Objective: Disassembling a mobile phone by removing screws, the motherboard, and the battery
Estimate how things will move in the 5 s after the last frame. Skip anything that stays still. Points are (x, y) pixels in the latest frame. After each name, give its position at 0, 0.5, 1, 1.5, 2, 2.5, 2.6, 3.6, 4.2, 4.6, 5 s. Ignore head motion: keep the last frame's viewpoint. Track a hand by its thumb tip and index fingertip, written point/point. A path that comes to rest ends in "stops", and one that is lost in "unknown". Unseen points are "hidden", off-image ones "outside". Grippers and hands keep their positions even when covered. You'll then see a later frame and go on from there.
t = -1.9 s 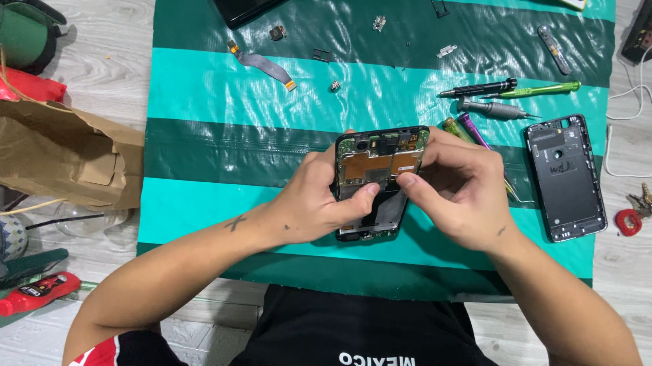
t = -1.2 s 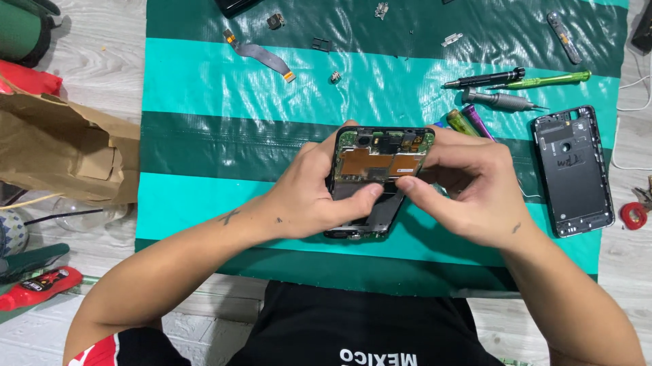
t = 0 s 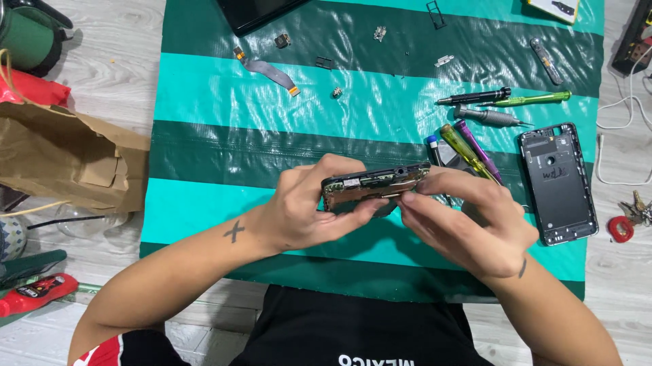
opened phone chassis with motherboard: (374, 187) (377, 196) (379, 214) (380, 201) (376, 192) (358, 167) (357, 165) (359, 175) stops
small table with green striped cover: (375, 132) (375, 132) (375, 132) (375, 132) (375, 132) (375, 132) (375, 132) (376, 121) (365, 113) (366, 115) (375, 117)
left hand: (378, 208)/(363, 173) (376, 217)/(366, 182) (374, 228)/(370, 205) (387, 219)/(375, 189) (386, 205)/(374, 186) (365, 150)/(345, 112) (360, 149)/(341, 112) (181, 142)/(163, 121) (175, 136)/(158, 114) (176, 138)/(155, 119) (174, 137)/(156, 123)
right hand: (405, 203)/(410, 191) (408, 221)/(415, 208) (412, 231)/(417, 218) (397, 209)/(407, 192) (395, 203)/(409, 193) (432, 137)/(423, 107) (443, 140)/(445, 137) (606, 217)/(596, 197) (581, 221)/(587, 189) stops

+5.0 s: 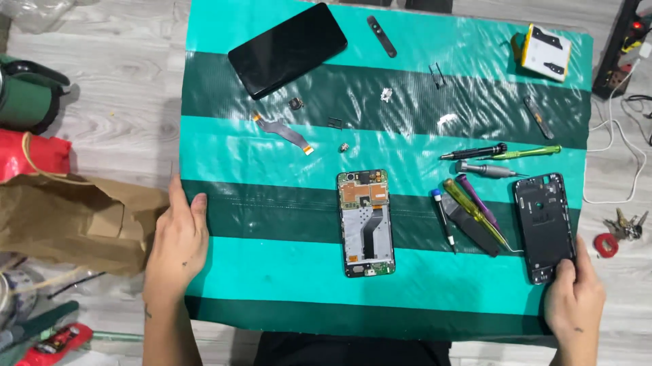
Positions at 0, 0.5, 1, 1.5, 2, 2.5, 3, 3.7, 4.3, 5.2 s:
black screwdriver with blue cap: (444, 220) (444, 220) (444, 220) (444, 220) (444, 220) (455, 207) (501, 183) (500, 192) (453, 202) (441, 203)
left hand: (199, 195)/(177, 176) (157, 212)/(170, 198) (200, 233)/(217, 214) (203, 233)/(202, 212) (190, 209)/(133, 168) (397, 127)/(395, 122) (397, 93)/(400, 105) (401, 135)/(398, 135) (396, 194)/(393, 195) (394, 198)/(395, 192)
right hand: (570, 263)/(572, 232) (546, 291)/(553, 275) (532, 258)/(546, 252) (631, 238)/(574, 208) (548, 237)/(560, 237) (455, 228)/(472, 240) (488, 198)/(486, 197) (484, 197)/(481, 195) (437, 205)/(442, 210) (424, 202)/(428, 198)

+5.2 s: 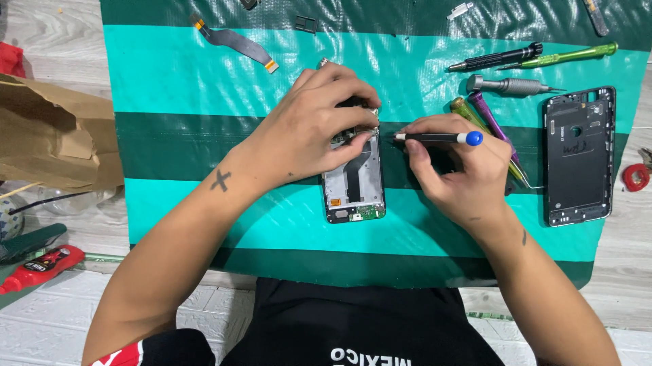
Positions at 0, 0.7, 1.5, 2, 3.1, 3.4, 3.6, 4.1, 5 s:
black screwdriver with blue cap: (434, 137) (421, 137) (391, 136) (385, 132) (425, 123) (460, 122) (473, 143) (468, 161) (469, 164)
left hand: (372, 133)/(372, 124) (368, 135)/(363, 131) (375, 138)/(370, 130) (370, 140)/(371, 130) (374, 129)/(368, 136) (378, 121)/(382, 119) (383, 127)/(391, 122) (387, 129)/(394, 127) (386, 135)/(399, 117)
right hand: (409, 136)/(414, 131) (397, 136)/(399, 130) (380, 142)/(381, 127) (394, 138)/(369, 109) (422, 108)/(429, 74) (473, 114)/(489, 85) (500, 153)/(525, 143) (480, 181)/(513, 170) (447, 164)/(522, 183)

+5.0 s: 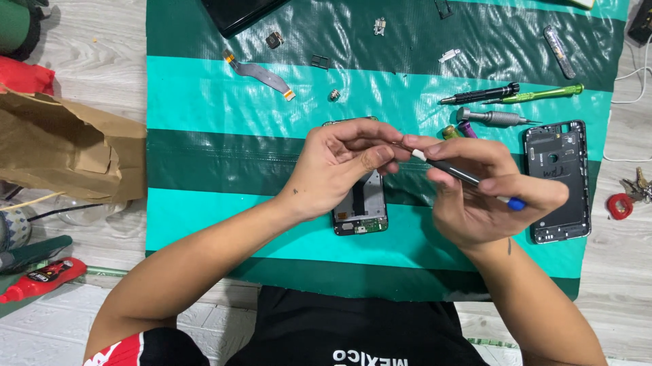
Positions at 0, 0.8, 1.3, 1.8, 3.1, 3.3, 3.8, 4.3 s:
black screwdriver with blue cap: (459, 175) (420, 154) (410, 155) (411, 155) (406, 144) (404, 146) (404, 151) (398, 152)
left hand: (391, 152)/(401, 138) (370, 158)/(366, 152) (367, 154)/(365, 149) (367, 154)/(363, 151) (367, 160)/(365, 152) stops
right hand: (441, 172)/(499, 186) (403, 155)/(439, 151) (394, 157)/(422, 149) (393, 157)/(419, 149) (392, 142)/(396, 123) (398, 144)/(393, 125) (398, 141)/(397, 129) (391, 144)/(392, 140)

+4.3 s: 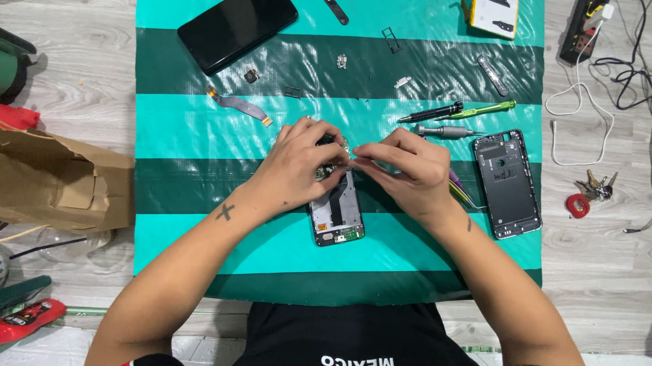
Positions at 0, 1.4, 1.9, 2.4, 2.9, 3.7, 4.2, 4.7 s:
black screwdriver with blue cap: (362, 160) (348, 163) (354, 165) hidden hidden (359, 163) stops
left hand: (338, 173)/(339, 165) (339, 173)/(338, 163) (342, 173)/(349, 149) (355, 169)/(374, 107) (359, 168)/(366, 101) (354, 175)/(356, 132) (336, 168)/(345, 143) (341, 163)/(346, 140)
right hand: (355, 154)/(355, 150) (356, 156)/(345, 148) (356, 159)/(352, 160) (356, 159)/(351, 154) (354, 157)/(347, 149) (353, 165)/(352, 151) (357, 160)/(336, 161) (367, 156)/(351, 144)

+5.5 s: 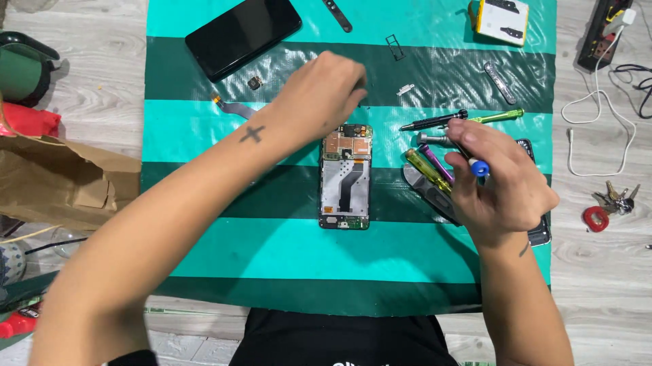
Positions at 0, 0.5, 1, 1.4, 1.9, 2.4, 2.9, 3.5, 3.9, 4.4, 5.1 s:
black screwdriver with blue cap: (464, 153) (458, 147) (455, 145) (426, 167) (411, 164) (393, 152) (378, 143) (366, 145) (356, 144) (346, 148) (351, 148)
left hand: (361, 93)/(350, 93) (353, 86)/(367, 86) (378, 123)/(376, 131) (358, 155)/(355, 162) (354, 157)/(353, 161) (352, 152)/(351, 151) (350, 152)/(344, 152) (344, 156)/(340, 153) (334, 156)/(345, 135) (350, 156)/(361, 101) (346, 149)/(358, 84)
right hand: (453, 154)/(467, 139) (449, 147)/(457, 134) (476, 149)/(481, 142) (412, 170)/(448, 164) (397, 168)/(428, 162) (379, 152)/(404, 149) (368, 147)/(385, 138) (360, 149)/(370, 132) (361, 142)/(346, 125) stops

